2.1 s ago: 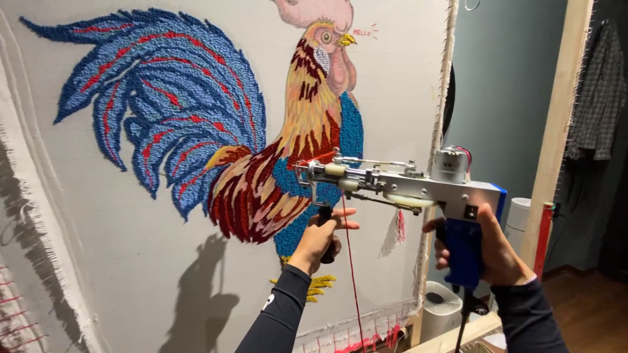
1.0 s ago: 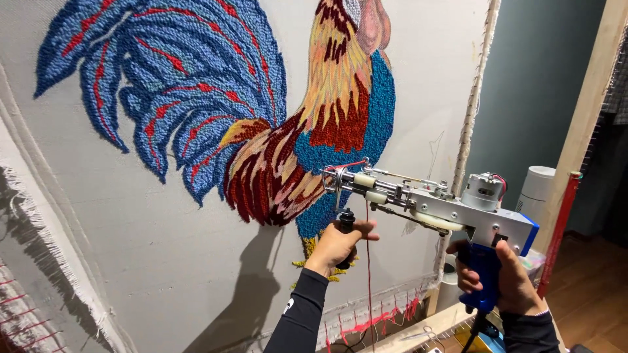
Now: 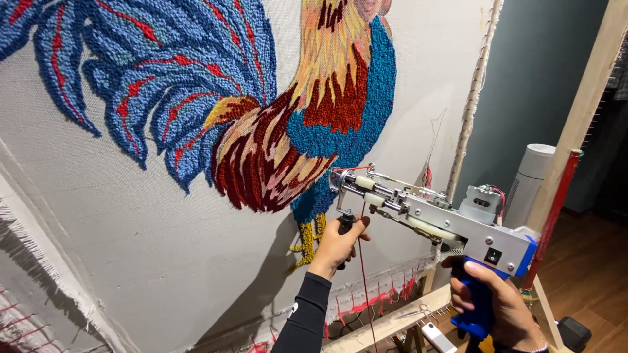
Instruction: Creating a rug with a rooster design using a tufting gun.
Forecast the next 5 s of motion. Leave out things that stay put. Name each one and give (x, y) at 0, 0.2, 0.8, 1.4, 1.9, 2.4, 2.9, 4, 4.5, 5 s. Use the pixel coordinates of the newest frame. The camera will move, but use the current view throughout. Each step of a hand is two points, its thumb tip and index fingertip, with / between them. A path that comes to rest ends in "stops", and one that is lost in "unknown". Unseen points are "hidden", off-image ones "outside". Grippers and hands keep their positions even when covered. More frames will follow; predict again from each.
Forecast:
silver and blue tufting gun: (442, 221) (431, 219) (419, 207) (385, 209) (386, 207) (390, 204) (392, 203) (454, 221) (457, 228) (447, 231)
red yarn strand: (363, 275) (355, 277) (350, 270) (354, 256) (350, 253) (360, 247) (362, 245) (387, 262) (395, 270) (382, 279)
left hand: (365, 222)/(365, 222) (354, 221)/(356, 222) (349, 211)/(351, 214) (321, 200)/(320, 201) (315, 198)/(312, 201) (321, 193)/(315, 198) (323, 190)/(316, 197) (327, 157)/(344, 161) (332, 177)/(340, 178) (352, 256)/(352, 231)
right hand: (472, 264)/(458, 273) (460, 263)/(451, 275) (447, 246)/(426, 253) (372, 241)/(364, 244) (374, 237)/(364, 249) (381, 235)/(370, 249) (383, 236)/(374, 248) (473, 272)/(446, 264) (472, 276)/(451, 272) (465, 279)/(440, 274)

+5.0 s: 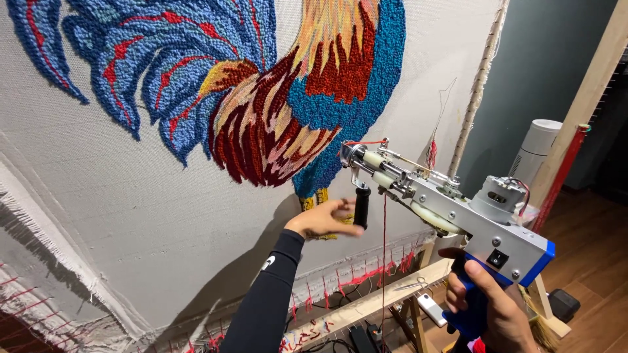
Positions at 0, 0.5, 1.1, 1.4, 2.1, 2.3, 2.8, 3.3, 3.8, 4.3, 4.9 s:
silver and blue tufting gun: (453, 213) (431, 216) (422, 216) (421, 215) (382, 206) (381, 206) (384, 207) (383, 206) (387, 205) (389, 205) (392, 207)
red yarn strand: (384, 260) (369, 264) (359, 266) (360, 265) (340, 257) (342, 255) (356, 245) (353, 245) (348, 239) (356, 244) (361, 245)
left hand: (353, 236)/(354, 210) (363, 212)/(367, 215) (358, 219)/(360, 223) (357, 219)/(359, 221) (326, 195)/(327, 199) (318, 197)/(318, 199) (322, 195)/(321, 196) stops
right hand: (470, 262)/(444, 256) (448, 265)/(435, 262) (441, 262)/(434, 269) (441, 262)/(431, 266) (372, 245)/(364, 251) (372, 243)/(361, 253) (378, 242)/(363, 250) (379, 241)/(361, 250) (381, 237)/(362, 248) (384, 234)/(364, 246) (389, 238)/(364, 247)

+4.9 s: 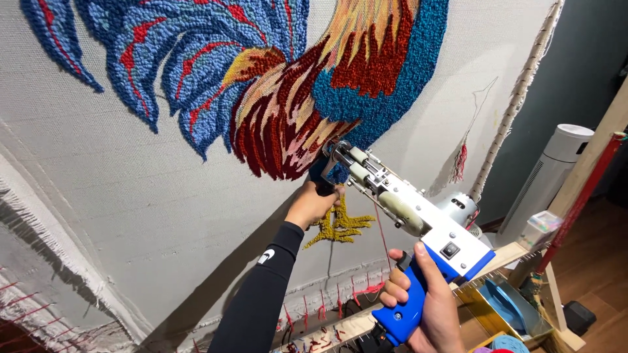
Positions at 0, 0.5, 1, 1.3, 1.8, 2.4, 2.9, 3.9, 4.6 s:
silver and blue tufting gun: (420, 212) (460, 224) (488, 224) (490, 225) (488, 224) (465, 221) (454, 213) (419, 205) (423, 205)
red yarn strand: (385, 250) (392, 267) (406, 264) (418, 262) (409, 263) (389, 268) (383, 267) (385, 239) (392, 236)
left hand: (343, 189)/(339, 193) (381, 209)/(390, 198) (396, 207)/(400, 204) (327, 162)/(347, 163) (361, 195)/(365, 187) (387, 204)/(386, 206) (382, 203)/(380, 208) (340, 181)/(324, 178) (339, 181)/(321, 175)
right hand: (421, 247)/(392, 255) (474, 294)/(446, 273) (501, 295)/(496, 305) (504, 296)/(496, 303) (501, 297)/(491, 296) (480, 286)/(451, 267) (464, 274)/(438, 256) (410, 259)/(399, 253) (410, 259)/(399, 252)

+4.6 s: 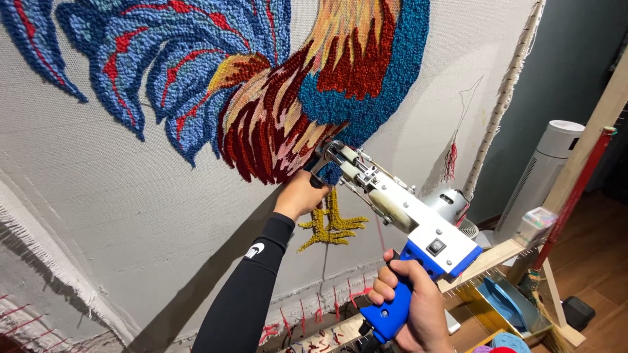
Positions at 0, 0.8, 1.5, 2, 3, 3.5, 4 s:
silver and blue tufting gun: (410, 208) (417, 206) (424, 196) (438, 198) (498, 214) (502, 212) (497, 215)
red yarn strand: (381, 240) (389, 234) (391, 230) (397, 236) (419, 265) (439, 255) (432, 260)
left hand: (328, 187)/(311, 182) (334, 185)/(315, 178) (342, 178)/(326, 176) (360, 181)/(353, 182) (416, 200)/(419, 203) (333, 152)/(346, 150) (361, 193)/(364, 192)
right hand: (396, 262)/(386, 256) (402, 261)/(393, 256) (413, 256)/(404, 250) (438, 259)/(417, 242) (518, 282)/(514, 287) (520, 279)/(505, 280) (513, 281)/(507, 287)

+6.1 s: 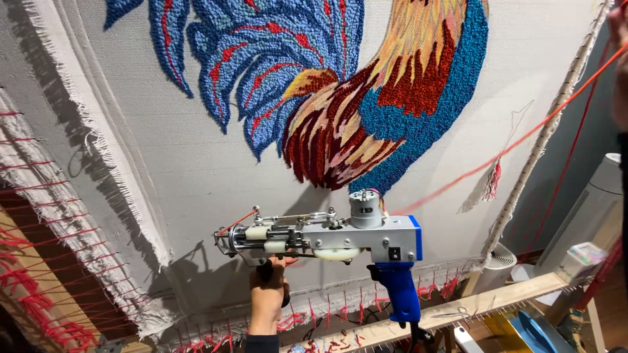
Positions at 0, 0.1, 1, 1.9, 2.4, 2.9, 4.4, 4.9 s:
silver and blue tufting gun: (348, 238) (350, 241) (394, 230) (495, 232) (495, 238) (491, 247) (475, 240) (472, 237)
red yarn strand: hidden (529, 140) (334, 286) (409, 269) (401, 270) (399, 272) (383, 276) (382, 277)
left hand: (279, 260)/(289, 262) (281, 258)/(293, 262) (318, 239)/(332, 246) (405, 222)/(399, 211) (410, 224)/(410, 225) (404, 225)/(408, 227) (393, 226)/(390, 231) (392, 225)/(389, 231)

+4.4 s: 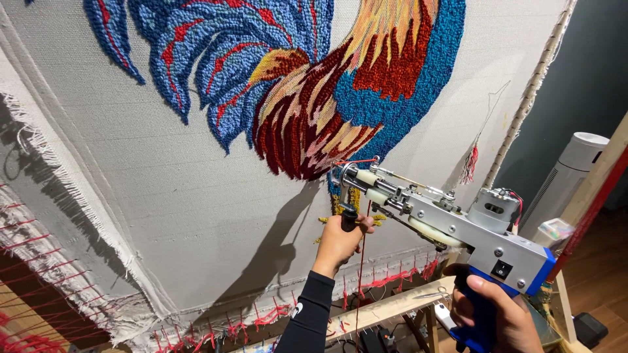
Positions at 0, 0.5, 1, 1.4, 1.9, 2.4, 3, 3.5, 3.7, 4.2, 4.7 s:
left hand: (370, 218)/(367, 223) (369, 217)/(366, 223) (367, 216)/(365, 222) (372, 220)/(370, 225) (370, 227)/(373, 228) (368, 228)/(370, 230) (366, 228)/(367, 231) (357, 229)/(363, 227) (357, 228)/(362, 228) (360, 226)/(363, 228) (362, 225)/(361, 231)
right hand: (473, 278)/(466, 275) (469, 276)/(461, 269) (468, 276)/(461, 270) (474, 282)/(460, 278) (481, 286)/(452, 281) (477, 286)/(449, 283) (474, 286)/(445, 283) (468, 285)/(440, 282) stops

